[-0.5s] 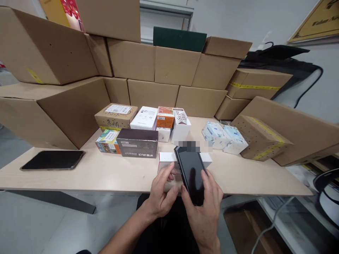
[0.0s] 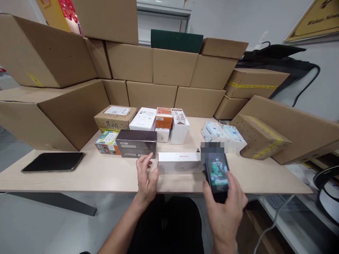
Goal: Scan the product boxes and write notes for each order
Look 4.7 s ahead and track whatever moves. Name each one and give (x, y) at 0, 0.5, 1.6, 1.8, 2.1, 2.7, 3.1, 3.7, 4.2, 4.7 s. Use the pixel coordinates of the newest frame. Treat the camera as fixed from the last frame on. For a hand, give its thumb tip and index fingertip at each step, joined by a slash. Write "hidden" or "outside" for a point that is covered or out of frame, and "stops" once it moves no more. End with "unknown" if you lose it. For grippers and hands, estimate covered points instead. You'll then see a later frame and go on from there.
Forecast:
black handheld scanner: (217, 172) (228, 172) stops
long white product box: (181, 162) (183, 162) (197, 126) (190, 133) stops
blue and white tissue pack: (213, 133) (213, 133) (213, 133) (213, 133) (210, 132) (225, 131) (181, 164) (180, 158) (181, 162) (182, 162)
left hand: (155, 168)/(152, 154) (162, 168)/(159, 154) (160, 169)/(156, 155) (160, 169)/(157, 155) (160, 169)/(158, 156) (161, 169)/(161, 158) (156, 163)/(160, 156) (157, 165)/(162, 161) (161, 164)/(163, 157) (163, 169)/(162, 158)
right hand: (206, 182)/(227, 171) (220, 176)/(232, 172) (200, 132)/(210, 129) (193, 131)/(197, 129) (208, 132)/(220, 128) (228, 140)/(237, 131) (195, 173)/(189, 164) (195, 170)/(198, 158) (196, 169)/(197, 166) (195, 171)/(199, 166)

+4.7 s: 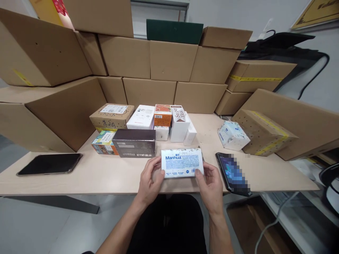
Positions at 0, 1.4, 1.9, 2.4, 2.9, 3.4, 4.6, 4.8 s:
black handheld scanner: (233, 173) (233, 173) (233, 173) (233, 173) (233, 173) (233, 173) (227, 166) (228, 170)
black pen: hidden (200, 156) (220, 146) (201, 145) (200, 146) (198, 146) (201, 162) (201, 162)
left hand: (162, 170)/(161, 158) (164, 177)/(165, 169) (172, 178)/(175, 167) (173, 177)/(175, 169) (173, 177)/(175, 169) (174, 178)/(175, 169) (168, 176)/(170, 164) (166, 176)/(168, 164)
right hand: (196, 170)/(200, 165) (206, 161)/(209, 162) (210, 151)/(212, 150) (189, 145)/(187, 147) (186, 147)/(184, 151) (185, 147)/(183, 151) (213, 166)/(225, 162) (220, 174)/(239, 170)

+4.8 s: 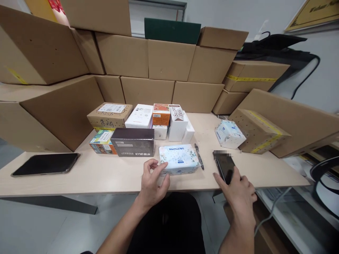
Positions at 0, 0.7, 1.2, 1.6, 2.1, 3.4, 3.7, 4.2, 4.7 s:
black handheld scanner: (226, 168) (199, 172) (177, 173) (176, 174) (176, 173) (220, 167) stops
blue and white tissue pack: (179, 159) (174, 160) (162, 160) (162, 159) (162, 159) (179, 160) (180, 160) (218, 133) (196, 127)
left hand: (165, 174)/(167, 163) (166, 174)/(168, 161) (167, 177)/(167, 159) (167, 176)/(167, 158) (167, 176)/(167, 158) (166, 170)/(168, 160) (163, 169)/(168, 162) (161, 169)/(159, 154) (162, 169)/(162, 156)
right hand: (218, 172)/(236, 168) (189, 180)/(205, 167) (174, 180)/(188, 168) (174, 181)/(188, 168) (174, 180)/(188, 167) (213, 170)/(224, 165) (197, 172)/(205, 151) (217, 145)/(231, 133) (202, 127)/(207, 127)

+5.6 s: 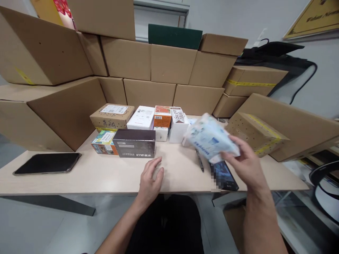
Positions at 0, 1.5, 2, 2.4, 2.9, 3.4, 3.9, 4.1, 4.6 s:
black pen: (201, 163) (201, 163) (201, 163) (201, 163) (198, 153) (218, 147) (194, 147) (193, 147) (192, 147)
left hand: (161, 169)/(161, 158) (158, 164)/(160, 154) (161, 171)/(159, 159) (163, 173)/(163, 157) (166, 173)/(167, 161) stops

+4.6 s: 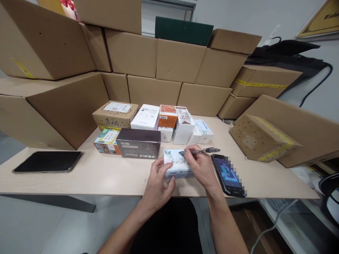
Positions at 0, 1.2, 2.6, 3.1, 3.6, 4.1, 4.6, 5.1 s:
black handheld scanner: (228, 176) (227, 170) (192, 180) (190, 180) (192, 178) (229, 173) (228, 176) (232, 179)
blue and white tissue pack: (179, 162) (185, 163) (172, 165) (171, 165) (172, 164) (184, 165) (184, 164) (203, 161)
black pen: (201, 152) (208, 169) stops
left hand: (171, 178)/(172, 165) (170, 175)/(171, 164) (172, 182)/(175, 166) (173, 181)/(175, 163) (171, 179)/(172, 160) (169, 178)/(168, 158) (170, 175)/(169, 161) (167, 179)/(163, 162)
right hand: (186, 149)/(185, 155) (211, 168)/(217, 164) (184, 192)/(203, 178) (182, 189)/(201, 174) (185, 186)/(205, 172) (221, 177)/(239, 172) (215, 177)/(226, 166) (212, 170)/(218, 149)

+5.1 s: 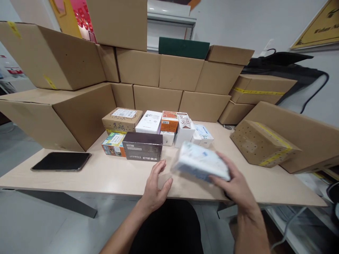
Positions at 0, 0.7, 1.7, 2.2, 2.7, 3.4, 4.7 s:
black handheld scanner: (230, 178) (238, 182) stops
blue and white tissue pack: (202, 163) (224, 138) stops
black pen: (203, 165) (203, 165) (203, 165) (203, 165) (203, 165) hidden (199, 155)
dotted cardboard box with yellow tape: (263, 144) hidden hidden hidden (249, 141) (200, 179) (193, 191)
left hand: (168, 178)/(165, 162) (171, 178)/(172, 165) (172, 181)/(176, 169) (173, 181)/(177, 170) (166, 175)/(166, 164) (148, 186)/(157, 170) (162, 225)/(158, 194)

